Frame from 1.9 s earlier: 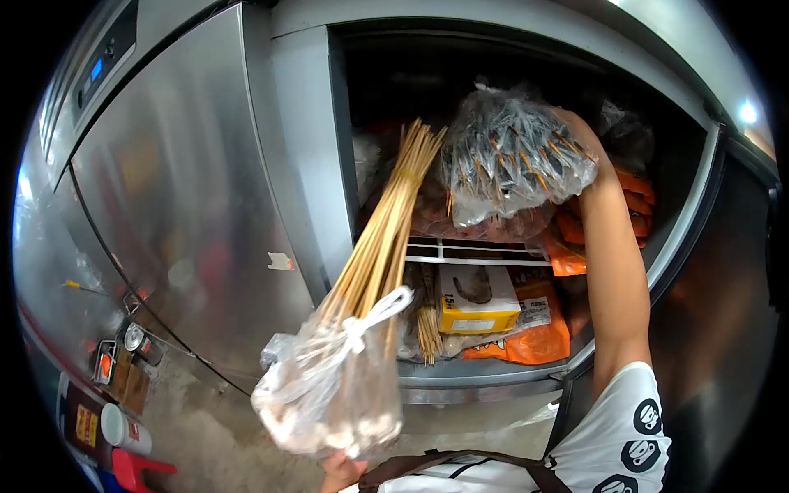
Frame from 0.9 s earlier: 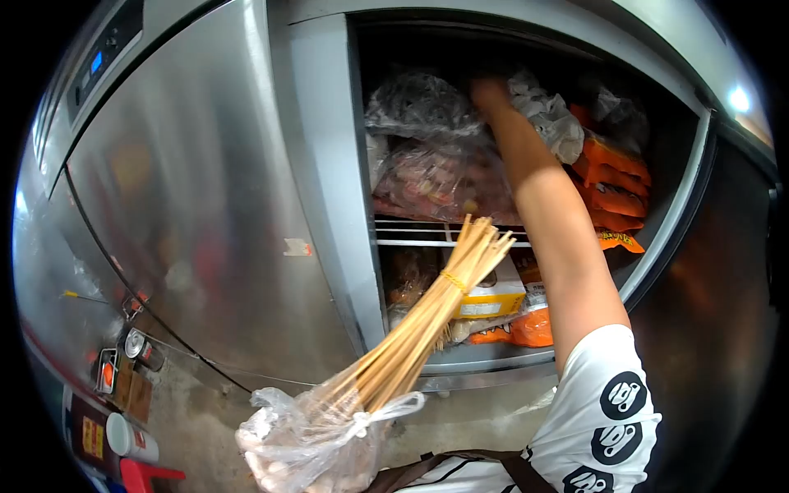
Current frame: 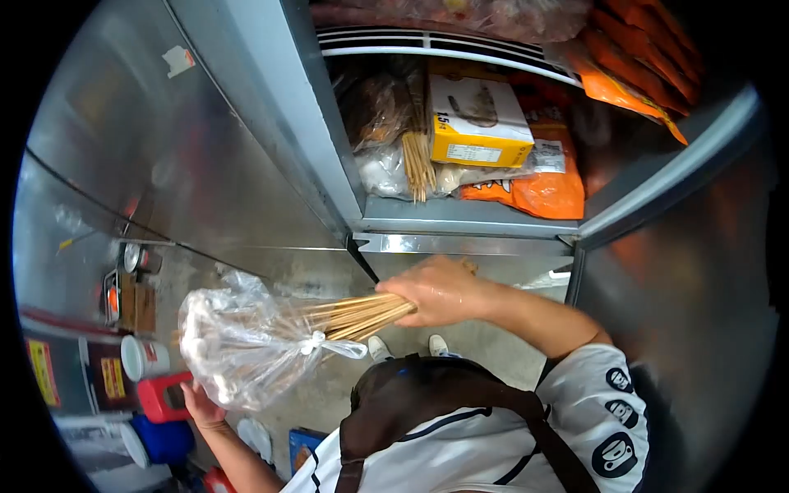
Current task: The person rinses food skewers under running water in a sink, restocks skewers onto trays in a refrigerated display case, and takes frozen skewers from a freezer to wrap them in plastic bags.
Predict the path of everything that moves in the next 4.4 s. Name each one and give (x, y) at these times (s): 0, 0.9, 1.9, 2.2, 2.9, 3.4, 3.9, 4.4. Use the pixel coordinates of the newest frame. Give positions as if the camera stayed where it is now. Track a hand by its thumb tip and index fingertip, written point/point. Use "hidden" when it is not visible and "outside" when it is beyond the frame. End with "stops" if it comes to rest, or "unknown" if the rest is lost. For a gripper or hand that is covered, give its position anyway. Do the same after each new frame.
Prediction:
rubber-banded bundle of skewers with white pieces: (318, 323) (287, 364) (270, 378) (269, 373) (260, 376) (256, 378) (243, 388) (228, 391)
clear plastic bag with handles: (247, 341) (242, 330) (223, 357) (220, 353) (229, 341) (223, 346) (203, 356) (191, 363)
left hand: (180, 383)/(206, 359) (321, 374)/(294, 363) (303, 391)/(293, 388) (310, 389)/(295, 386) (290, 398)/(289, 385) (279, 400)/(277, 386) (273, 401)/(256, 394) (234, 399)/(227, 397)
right hand: (403, 323)/(378, 293) (323, 376)/(306, 337) (313, 373)/(292, 338) (282, 372)/(239, 361) (292, 393)/(268, 348) (262, 388)/(257, 360) (245, 387)/(241, 370) (225, 382)/(221, 352)

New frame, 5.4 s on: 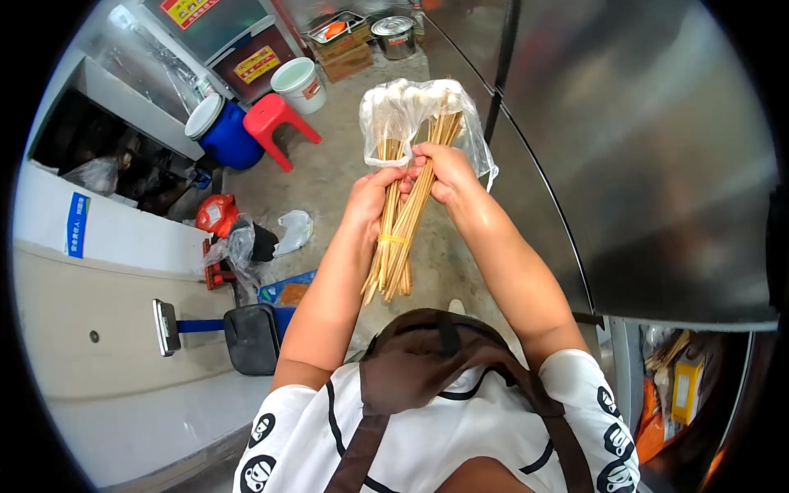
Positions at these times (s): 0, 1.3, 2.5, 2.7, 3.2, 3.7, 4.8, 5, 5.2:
rubber-banded bundle of skewers with white pieces: (392, 191) (224, 165) (172, 376) (192, 394) (208, 414) (209, 405) (200, 373) (194, 376) (227, 385)
loose bunch of skewers with white pieces: (422, 185) (258, 138) (212, 268) (223, 291) (239, 345) (241, 343) (246, 348) stops
clear plastic bag with handles: (419, 121) (216, 121) (147, 384) (170, 409) (200, 427) (203, 425) (197, 402) (195, 399) (224, 414)
left hand: (401, 169)/(409, 174) (233, 168)/(228, 168) (179, 354)/(179, 369) (202, 371)/(202, 379) (210, 365)/(215, 375) (206, 360)/(212, 367) (197, 331)/(203, 342) (215, 329)/(223, 343) (227, 411)/(258, 441)
right hand: (416, 142)/(423, 157) (242, 123)/(244, 125) (221, 247)/(204, 253) (226, 289)/(217, 290) (245, 338)/(229, 335) (247, 342)/(227, 334) (198, 349)/(209, 364) (198, 348)/(204, 359) (227, 339)/(236, 350)

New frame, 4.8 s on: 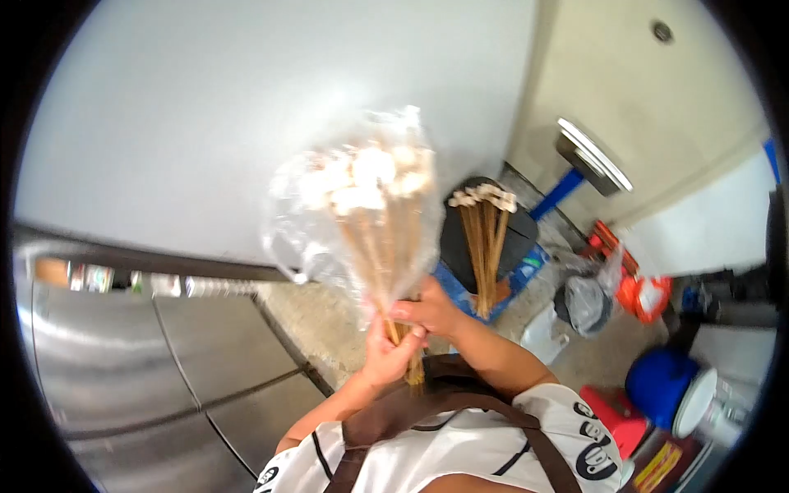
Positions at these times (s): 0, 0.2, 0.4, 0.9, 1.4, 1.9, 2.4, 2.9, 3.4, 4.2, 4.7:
rubber-banded bundle of skewers with white pieces: (385, 259) (360, 272) (287, 331) (245, 395) (208, 380) (215, 336) (179, 343) (177, 365) (167, 353) (165, 358) (153, 333)
clear plastic bag with handles: (357, 210) (331, 240) (244, 316) (196, 391) (179, 391) (158, 349) (155, 332) (162, 353) (150, 335) (155, 339) (128, 315)
left hand: (417, 329)/(407, 312) (363, 372)/(361, 347) (209, 366)/(206, 328) (206, 433)/(201, 424) (148, 410)/(151, 398) (122, 389)/(123, 375) (182, 344)/(160, 331) (179, 356)/(161, 349) (176, 358)/(158, 360) (178, 365)/(159, 364) (178, 361)/(153, 344)
right hand: (391, 311)/(382, 285) (362, 338)/(354, 320) (306, 395)/(302, 379) (276, 426)/(274, 389) (255, 395)/(221, 384) (257, 338)/(232, 314) (197, 359)/(181, 328) (201, 391)/(185, 359) (195, 386)/(174, 356) (173, 306)/(171, 306) (118, 335)/(121, 337)

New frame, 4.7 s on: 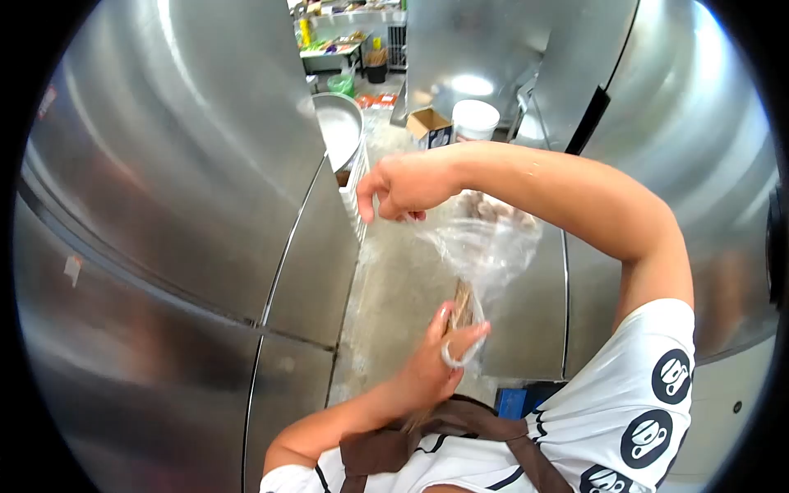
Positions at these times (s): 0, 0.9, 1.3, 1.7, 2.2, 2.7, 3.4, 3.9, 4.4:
rubber-banded bundle of skewers with white pieces: (464, 296) (379, 304) (380, 306) (342, 300) (347, 331) (343, 281) (393, 213) (362, 214) (345, 210)
clear plastic bag with handles: (483, 240) (383, 227) (391, 230) (335, 241) (345, 268) (334, 233) (377, 160) (344, 164) (332, 170)
left hand: (454, 362)/(485, 329) (377, 341)/(366, 332) (357, 318)/(363, 306) (357, 317)/(359, 314) (357, 323)/(360, 318) (340, 259)/(344, 248) (400, 193)/(399, 198) (367, 196)/(368, 197) (349, 198)/(354, 195)
right hand: (391, 205)/(378, 207) (410, 289)/(415, 268) (365, 317)/(358, 316) (425, 293)/(428, 267) (365, 326)/(341, 296) (399, 232)/(396, 233) (403, 181)/(387, 159) (365, 181)/(357, 160) (368, 207)/(361, 181)

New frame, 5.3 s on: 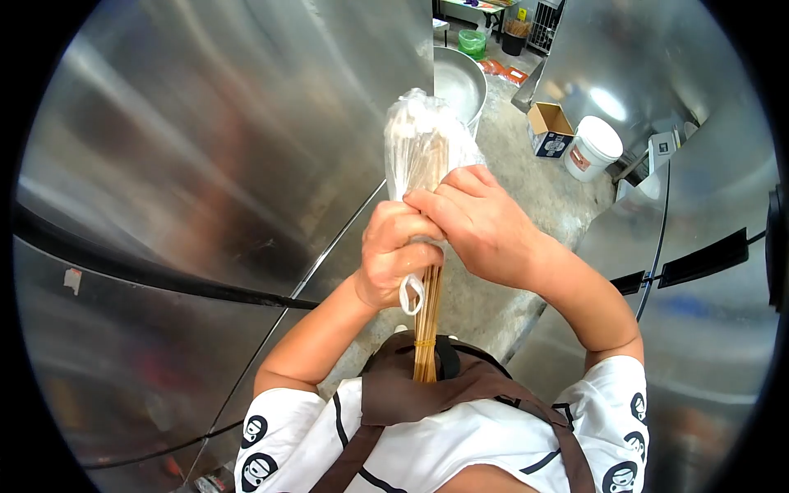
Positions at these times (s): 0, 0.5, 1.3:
rubber-banded bundle of skewers with white pieces: (425, 234) (399, 241) (438, 225)
clear plastic bag with handles: (428, 148) (393, 157) (443, 134)
left hand: (440, 265)/(432, 256) (354, 254)/(357, 268) (423, 230)/(420, 213)
right hand: (443, 223)/(417, 203) (478, 191)/(470, 167) (482, 167)/(475, 130)

